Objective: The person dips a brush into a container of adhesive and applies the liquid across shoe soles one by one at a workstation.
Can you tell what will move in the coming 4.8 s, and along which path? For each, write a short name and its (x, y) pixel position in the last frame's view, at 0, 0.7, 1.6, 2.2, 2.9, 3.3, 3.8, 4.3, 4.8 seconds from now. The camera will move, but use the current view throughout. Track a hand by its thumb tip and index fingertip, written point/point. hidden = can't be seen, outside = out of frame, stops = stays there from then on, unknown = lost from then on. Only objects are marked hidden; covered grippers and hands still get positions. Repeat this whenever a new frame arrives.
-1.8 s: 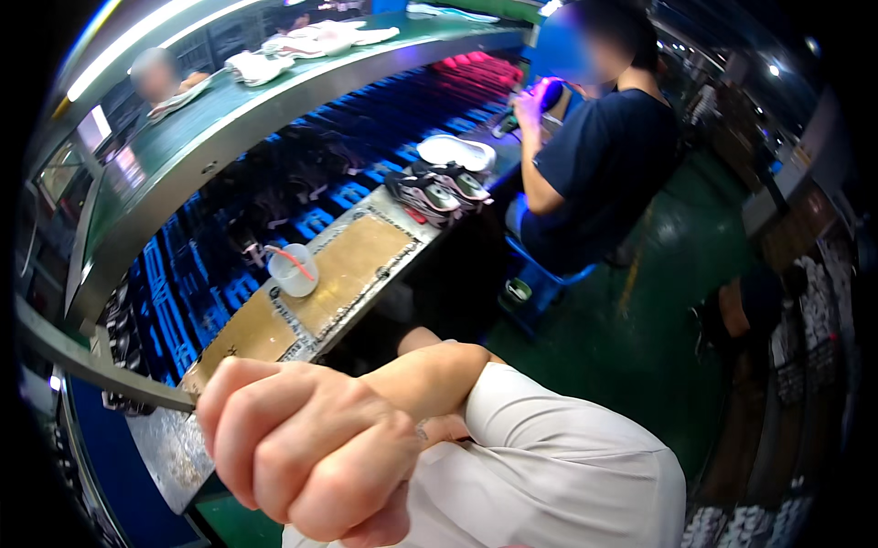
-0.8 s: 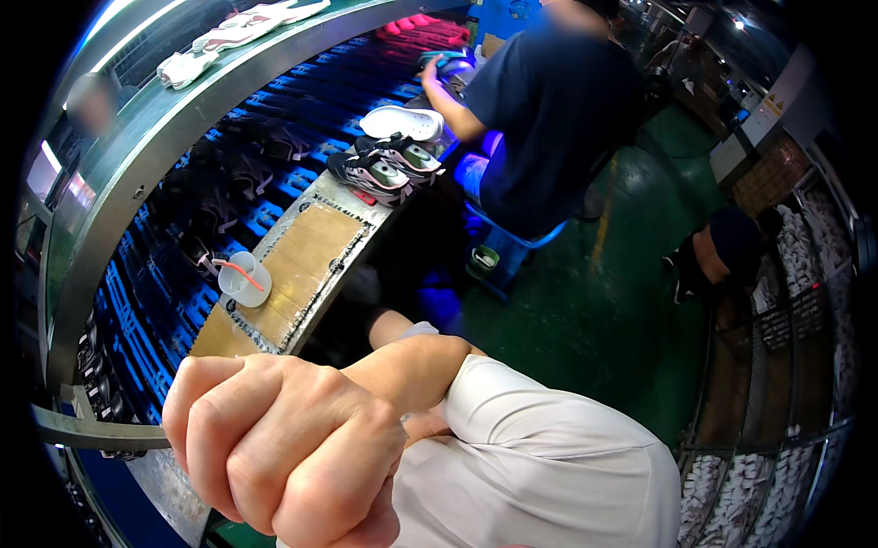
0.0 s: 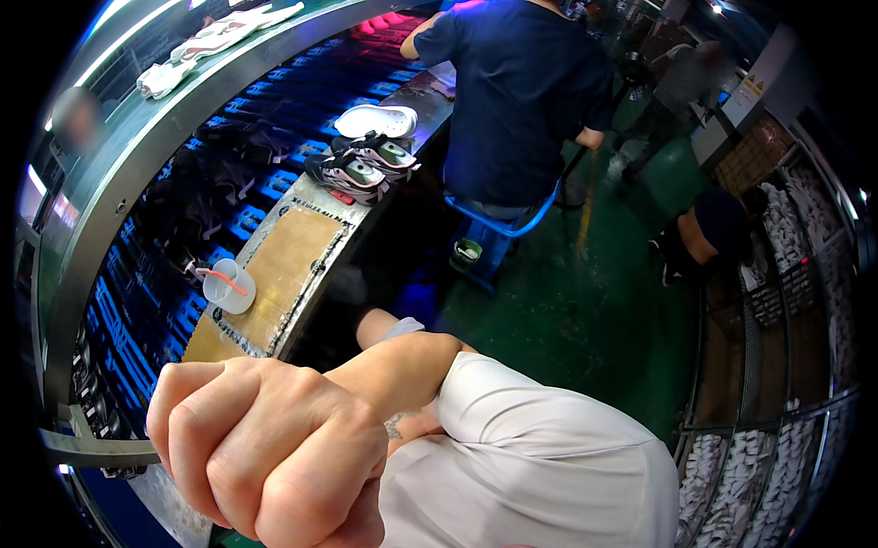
left hand: (156, 529)/(223, 521) (159, 536)/(224, 529) (138, 526)/(214, 517) (159, 519)/(226, 510) (171, 501)/(240, 499) (175, 500)/(243, 497) (207, 473)/(276, 470) (197, 467)/(271, 460) (130, 471)/(221, 467)
right hand: outside outside outside/(310, 526) outside/(313, 523) outside/(304, 517) outside/(290, 510) outside/(283, 499) (313, 532)/(289, 483) (334, 523)/(279, 481)

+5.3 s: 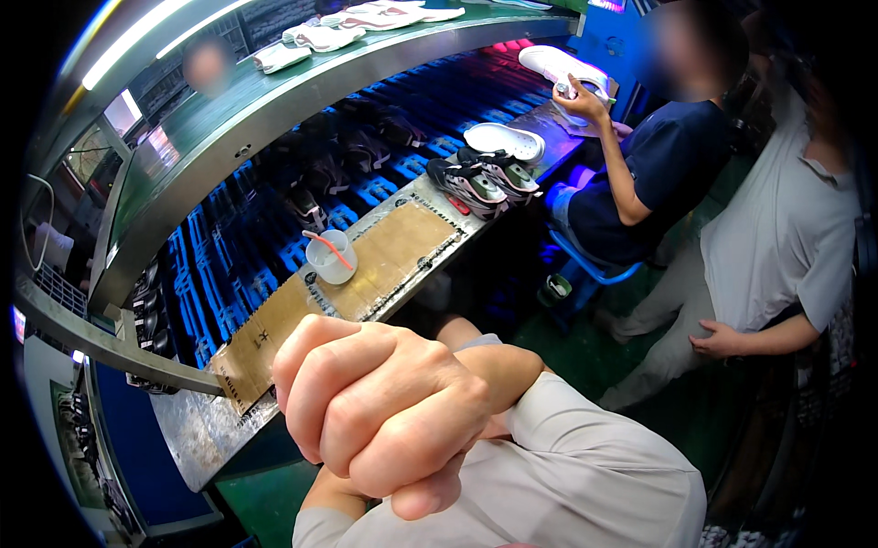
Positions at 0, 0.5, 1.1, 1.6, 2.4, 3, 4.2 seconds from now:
white shoe sole: hidden (552, 72) (552, 72) (552, 72) (432, 201) (435, 199) (507, 76)
left hand: (239, 445)/(306, 451) (302, 452)/(352, 444) (503, 415)/(501, 393) (503, 406)/(508, 381) (424, 344)/(427, 333) (403, 324)/(402, 312) (374, 390)/(353, 391)
right hand: (424, 527)/(367, 483) (430, 518)/(373, 475) (413, 507)/(364, 466) (367, 483)/(351, 442) (459, 207)/(473, 205) (457, 227)/(458, 242) (542, 99)/(528, 101)

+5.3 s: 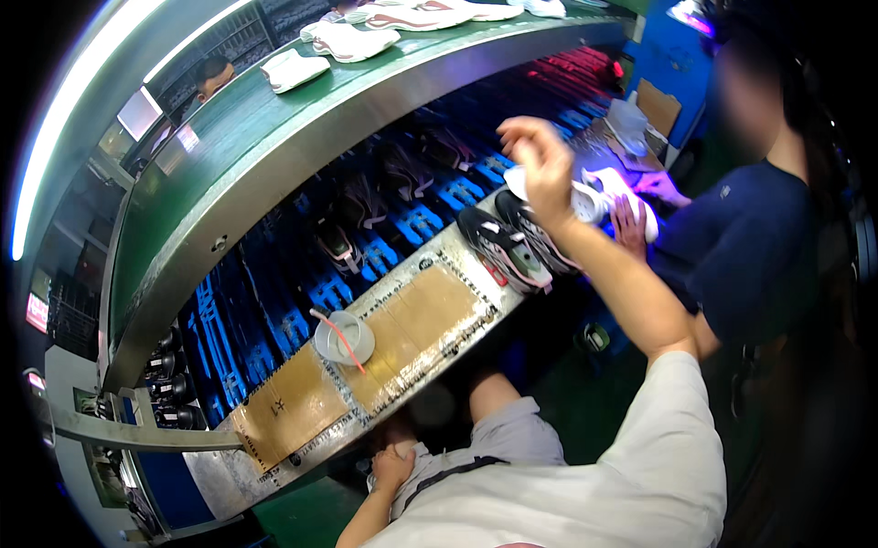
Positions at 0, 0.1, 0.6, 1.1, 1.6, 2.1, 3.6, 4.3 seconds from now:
right hand: (520, 142)/(505, 130) (487, 258)/(470, 255) (487, 407)/(491, 381) (488, 403)/(494, 373) (489, 401)/(495, 372) (488, 400)/(494, 371) (490, 398)/(496, 370) (490, 391)/(485, 371)

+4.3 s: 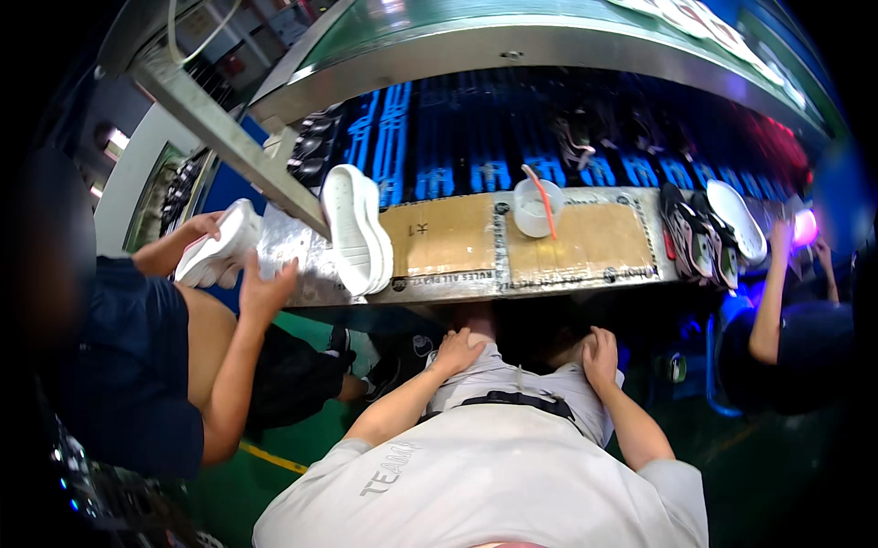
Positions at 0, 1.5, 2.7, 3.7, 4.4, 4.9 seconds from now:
orange-handled brush: (543, 199) (604, 192) (605, 208) (573, 208) (566, 265) (562, 283)
white sole with pink trim: (353, 229) (400, 225) (481, 301) (487, 268) (454, 231) (439, 278)
stack of white and pink soles: (366, 232) (414, 227) (401, 230) stops
left hand: (481, 344)/(465, 334) (398, 262)/(382, 250) (439, 302)/(485, 297) (470, 293)/(500, 272) (470, 287)/(483, 231) (498, 286)/(477, 233)
right hand: (588, 345)/(595, 326) (608, 208)/(607, 197) (618, 204)/(608, 201) (578, 214)/(572, 210) (577, 266)/(569, 263) (578, 278)/(564, 279)

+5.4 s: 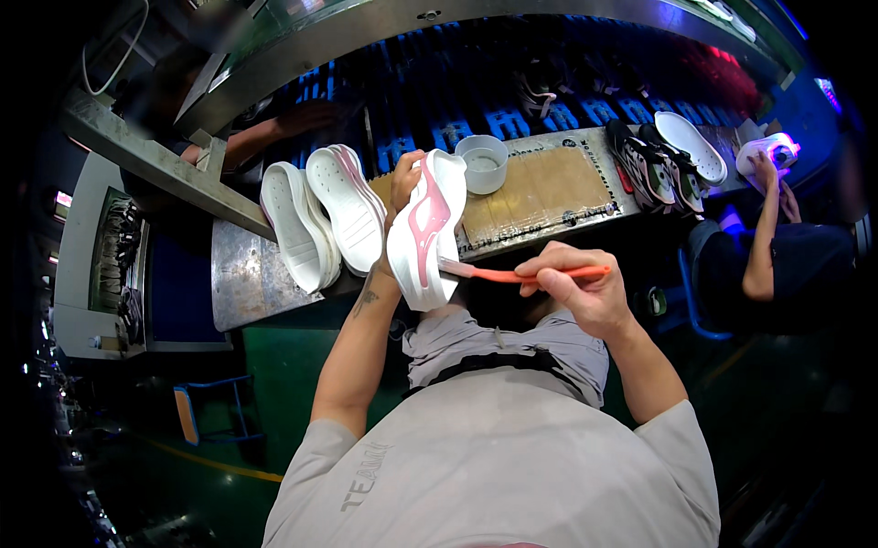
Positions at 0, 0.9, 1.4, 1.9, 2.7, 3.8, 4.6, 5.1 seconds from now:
orange-handled brush: (521, 277) (569, 177) (570, 188) (566, 193) (545, 152) (503, 189) (515, 243) (512, 238)
white sole with pink trim: (427, 230) (445, 223) (465, 33) outside hidden hidden hidden hidden
white sole with pink trim: (296, 227) (296, 227) (296, 227) (295, 224) (293, 220) (421, 278) (381, 193) (370, 181)
left hand: (459, 212)/(434, 164) (467, 285)/(447, 225) (395, 12)/(490, 16) (323, 121)/(310, 113) (303, 213)/(286, 210) (392, 239)/(458, 248) (358, 195)/(387, 163) (414, 225)/(357, 162)
right hand: (541, 276)/(525, 273) (589, 173)/(567, 171) (579, 193)/(568, 188) (572, 197)/(564, 191) (558, 145)/(549, 144) (518, 183)/(505, 186) (531, 238)/(517, 241) (532, 221)/(510, 235)

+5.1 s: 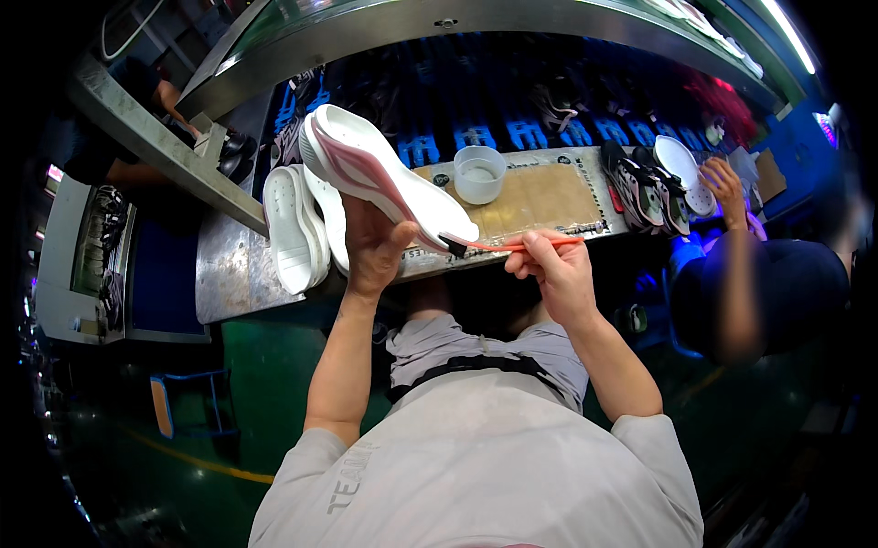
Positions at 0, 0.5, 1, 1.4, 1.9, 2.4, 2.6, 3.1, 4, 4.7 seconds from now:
orange-handled brush: (510, 247) (526, 188) (550, 189) (545, 190) (550, 191) (537, 162) (510, 165) (523, 177) (496, 249) (489, 233)
white sole with pink trim: (388, 179) (444, 205) (438, 255) outside hidden hidden hidden hidden hidden hidden
white sole with pink trim: (291, 229) (291, 229) (291, 229) (291, 229) (291, 229) (282, 222) (300, 230) (399, 265) (390, 207) (396, 183)
left hand: (416, 228)/(361, 159) (404, 215)/(417, 180) (405, 277)/(419, 249) outside (294, 190)/(267, 195) (267, 226)/(268, 222) (287, 238)/(304, 216) (355, 247)/(416, 239) (355, 219)/(381, 177) (424, 247)/(370, 175)
right hand: (531, 231)/(508, 243) (548, 186)/(522, 184) (547, 191)/(542, 184) (548, 198)/(543, 188) (554, 197)/(550, 187) (546, 159)/(533, 160) (513, 157)/(510, 160) (536, 177)/(522, 176) (511, 248)/(496, 246) (505, 217)/(479, 232)

